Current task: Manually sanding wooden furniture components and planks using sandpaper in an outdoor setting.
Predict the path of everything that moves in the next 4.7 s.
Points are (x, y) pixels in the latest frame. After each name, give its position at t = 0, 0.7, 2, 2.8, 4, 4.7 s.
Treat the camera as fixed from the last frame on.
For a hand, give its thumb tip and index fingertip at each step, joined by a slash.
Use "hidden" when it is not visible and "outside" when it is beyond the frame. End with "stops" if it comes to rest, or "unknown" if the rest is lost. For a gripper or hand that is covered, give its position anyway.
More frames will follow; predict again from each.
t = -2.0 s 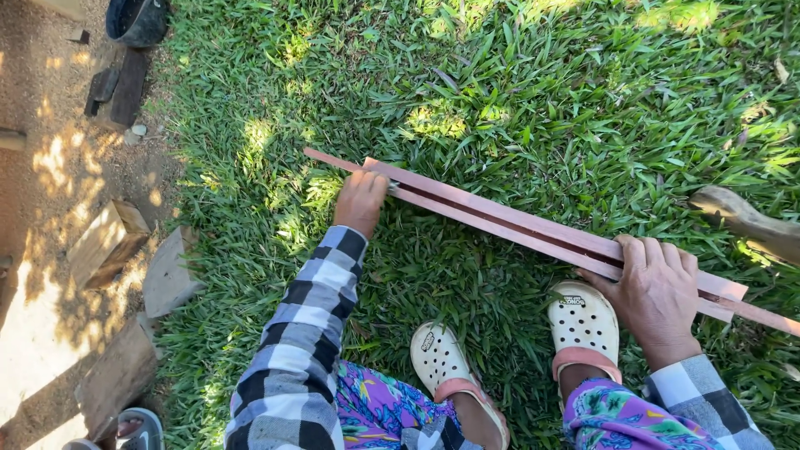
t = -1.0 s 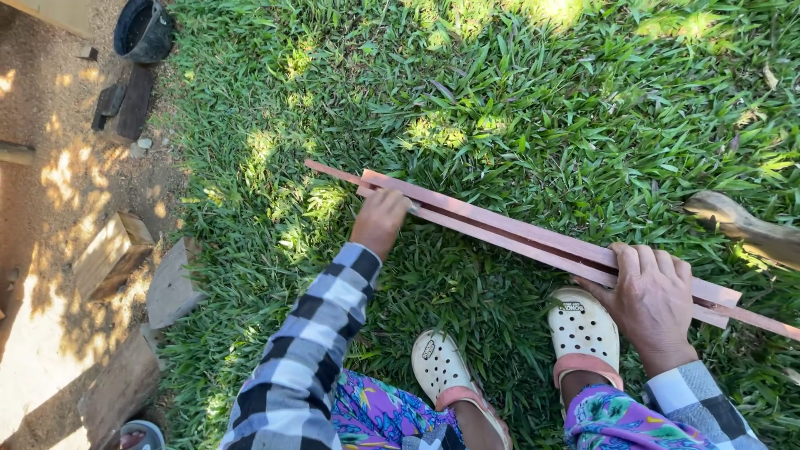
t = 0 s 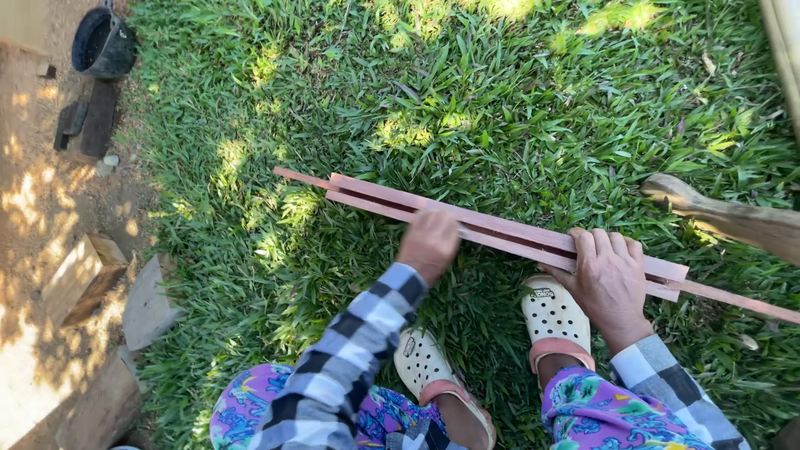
reddish slotted wooden furniture panel: (496, 234) (497, 231) (507, 227) (515, 220) (509, 233) (511, 228)
folded dark sandpaper: (459, 229) (556, 259) (508, 215) (489, 203) (548, 257) (609, 274)
left hand: (458, 236)/(457, 232) (539, 258)/(542, 247) (496, 214)/(505, 209) (490, 206)/(496, 199) (536, 262)/(547, 247) (590, 280)/(600, 264)
right hand: (541, 268)/(574, 232) (559, 264)/(577, 225) (584, 271)/(625, 210) (613, 268)/(664, 233) (614, 288)/(648, 252) (612, 281)/(654, 242)

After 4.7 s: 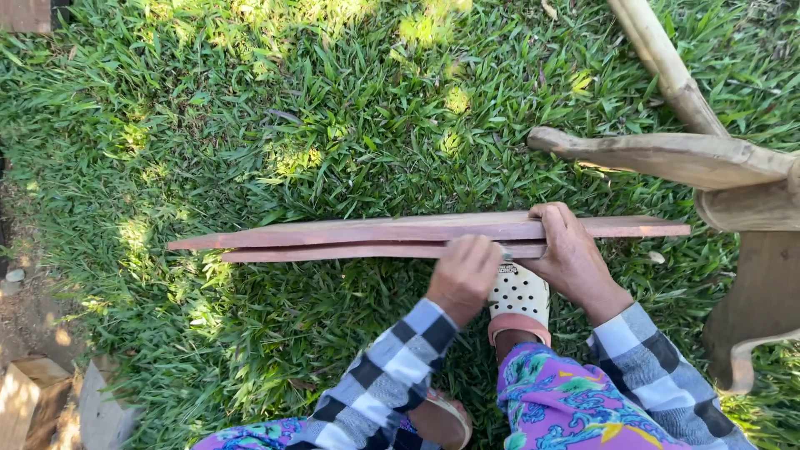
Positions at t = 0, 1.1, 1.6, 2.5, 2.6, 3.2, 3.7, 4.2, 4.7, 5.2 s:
reddish slotted wooden furniture panel: (406, 235) (422, 230) (420, 232) (417, 231) (415, 228) (416, 231) (419, 229) (417, 230) (413, 232) (408, 239)
folded dark sandpaper: (502, 252) (485, 238) (477, 238) (482, 231) (482, 227) (495, 229) (518, 226) (508, 224) (440, 231) (403, 234)
left hand: (488, 263)/(491, 246) (489, 245)/(491, 238) (478, 240)/(474, 237) (475, 236)/(477, 227) (467, 230)/(471, 221) (482, 227)/(488, 221) (511, 231)/(516, 227) (505, 226)/(510, 223) (432, 234)/(440, 229) (396, 231)/(397, 231)
right hand: (513, 255)/(534, 207) (543, 250)/(567, 220) (541, 250)/(566, 220) (541, 247)/(567, 219) (540, 247)/(567, 218) (539, 246)/(565, 219) (538, 248)/(563, 219) (536, 250)/(561, 221) (535, 253)/(558, 223) (533, 258)/(556, 215)

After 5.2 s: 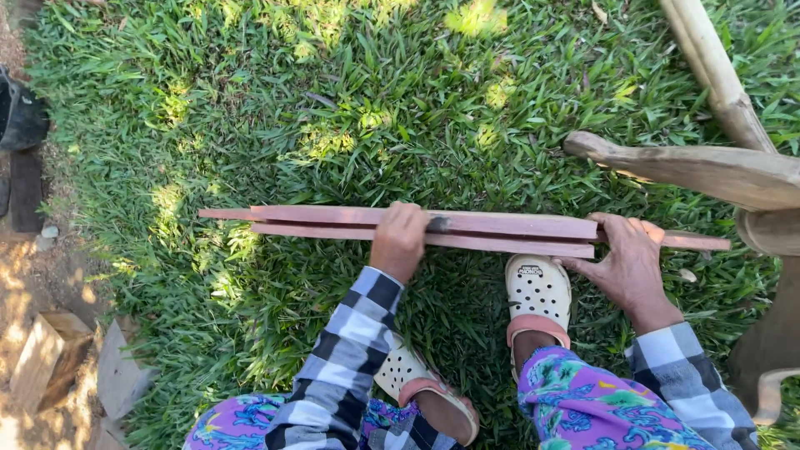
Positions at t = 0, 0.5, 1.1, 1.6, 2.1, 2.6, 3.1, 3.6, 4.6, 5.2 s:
reddish slotted wooden furniture panel: (438, 230) (426, 230) (427, 231) (431, 234) (429, 235) (422, 236) (424, 236) (424, 236) (423, 228) (427, 229)
folded dark sandpaper: (435, 224) (391, 224) (407, 230) (410, 229) (358, 223) (323, 234) (373, 243) (299, 237) (260, 228) (308, 226)
left hand: (428, 220)/(429, 220) (379, 226)/(380, 214) (406, 232)/(399, 236) (404, 228)/(402, 233) (348, 226)/(347, 230) (314, 244)/(315, 237) (367, 247)/(363, 247) (291, 238)/(290, 231) (241, 232)/(245, 221) (295, 223)/(295, 223)
right hand: (563, 262)/(591, 221) (539, 268)/(577, 197) (529, 262)/(557, 212) (530, 267)/(558, 222) (527, 273)/(554, 226) (526, 277)/(554, 228) (529, 273)/(555, 228) (531, 271)/(557, 228) (545, 254)/(573, 219) (547, 252)/(577, 217)

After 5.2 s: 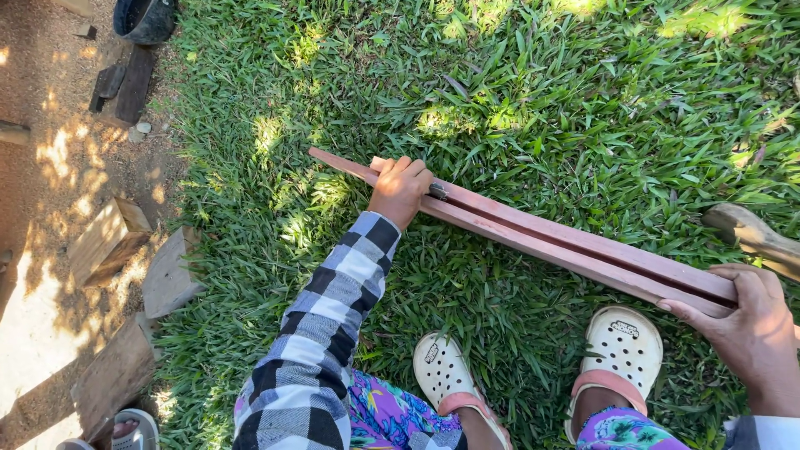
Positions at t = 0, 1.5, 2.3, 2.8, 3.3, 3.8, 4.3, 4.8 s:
reddish slotted wooden furniture panel: (538, 238) (535, 238) (534, 239) (531, 271) (523, 287) (531, 285) (533, 294) (528, 307)
folded dark sandpaper: (435, 191) (475, 205) (407, 190) (373, 182) (375, 207) (395, 199) (371, 190) (364, 206)
left hand: (423, 184)/(424, 183) (476, 204)/(476, 203) (362, 153)/(363, 155) (371, 184)/(362, 176) (378, 207)/(369, 206) (397, 192)/(386, 190) (367, 183)/(363, 184) (360, 185)/(352, 183)
right hand: (669, 305)/(720, 282) (664, 309)/(711, 281) (665, 318)/(715, 288) (626, 364)/(671, 333) (649, 331)/(683, 307) (649, 294)/(662, 303) (659, 341)/(707, 319) (659, 363)/(713, 338)

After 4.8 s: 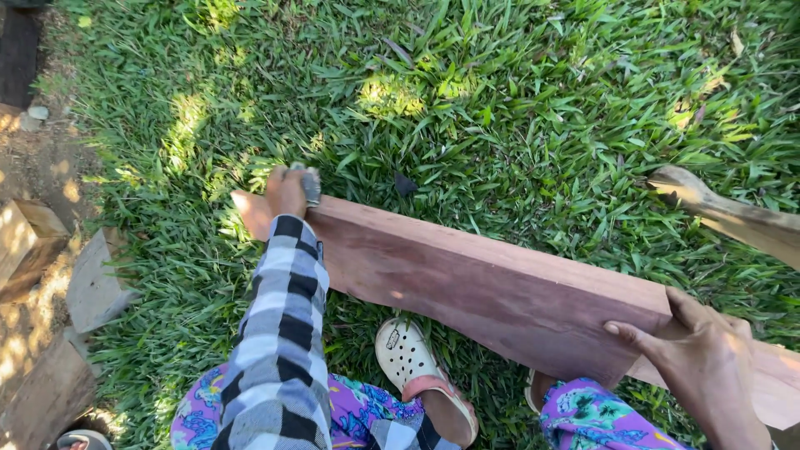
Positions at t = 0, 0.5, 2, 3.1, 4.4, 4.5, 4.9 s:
reddish slotted wooden furniture panel: (488, 285) (423, 198) (412, 192) (428, 195) (587, 188) (590, 188) (583, 184)
folded dark sandpaper: (308, 185) (180, 132) (217, 161) (346, 211) (517, 214) (519, 215) (533, 233)
left hand: (300, 163)/(290, 161) (158, 127)/(152, 133) (199, 152)/(196, 162) (334, 203)/(336, 203) (505, 202)/(506, 196) (508, 203)/(508, 196) (520, 221)/(522, 218)
right hand: (613, 334)/(663, 305) (582, 264)/(629, 218) (647, 263)/(676, 260) (626, 260)/(624, 265) outside outside outside

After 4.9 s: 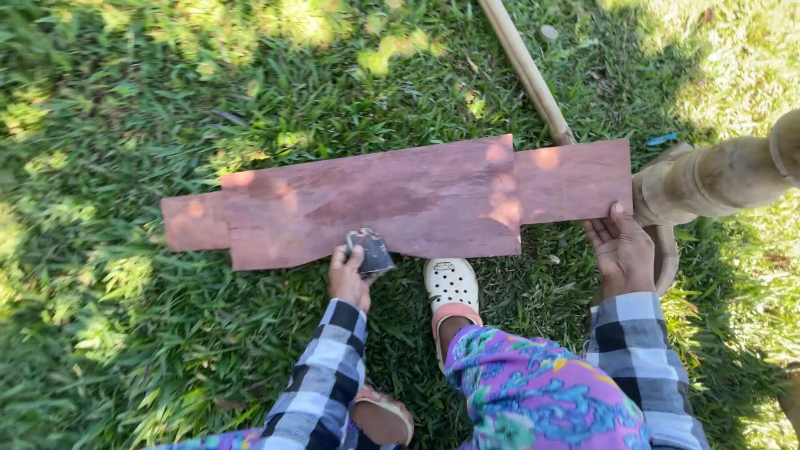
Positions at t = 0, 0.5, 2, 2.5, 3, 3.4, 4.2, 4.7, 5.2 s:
reddish slotted wooden furniture panel: (390, 202) (377, 216) (265, 378) (299, 386) stops
folded dark sandpaper: (370, 252) (280, 291) hidden (275, 332) (284, 354) (275, 355) (270, 374) (279, 398) (258, 391)
left hand: (356, 246)/(357, 244) (264, 292)/(267, 291) (174, 369)/(146, 368) (240, 343)/(231, 328) (222, 390)/(259, 359) (255, 374)/(262, 369) (278, 428)/(241, 431) (259, 381)/(259, 365) outside/(242, 386)
right hand: (617, 207)/(613, 197) (585, 199)/(578, 198) (302, 347)/(276, 313) (271, 419)/(191, 390) (286, 346)/(290, 323) (287, 333)/(295, 323) (288, 331)/(269, 317) (277, 394)/(236, 371) (285, 350)/(276, 344)

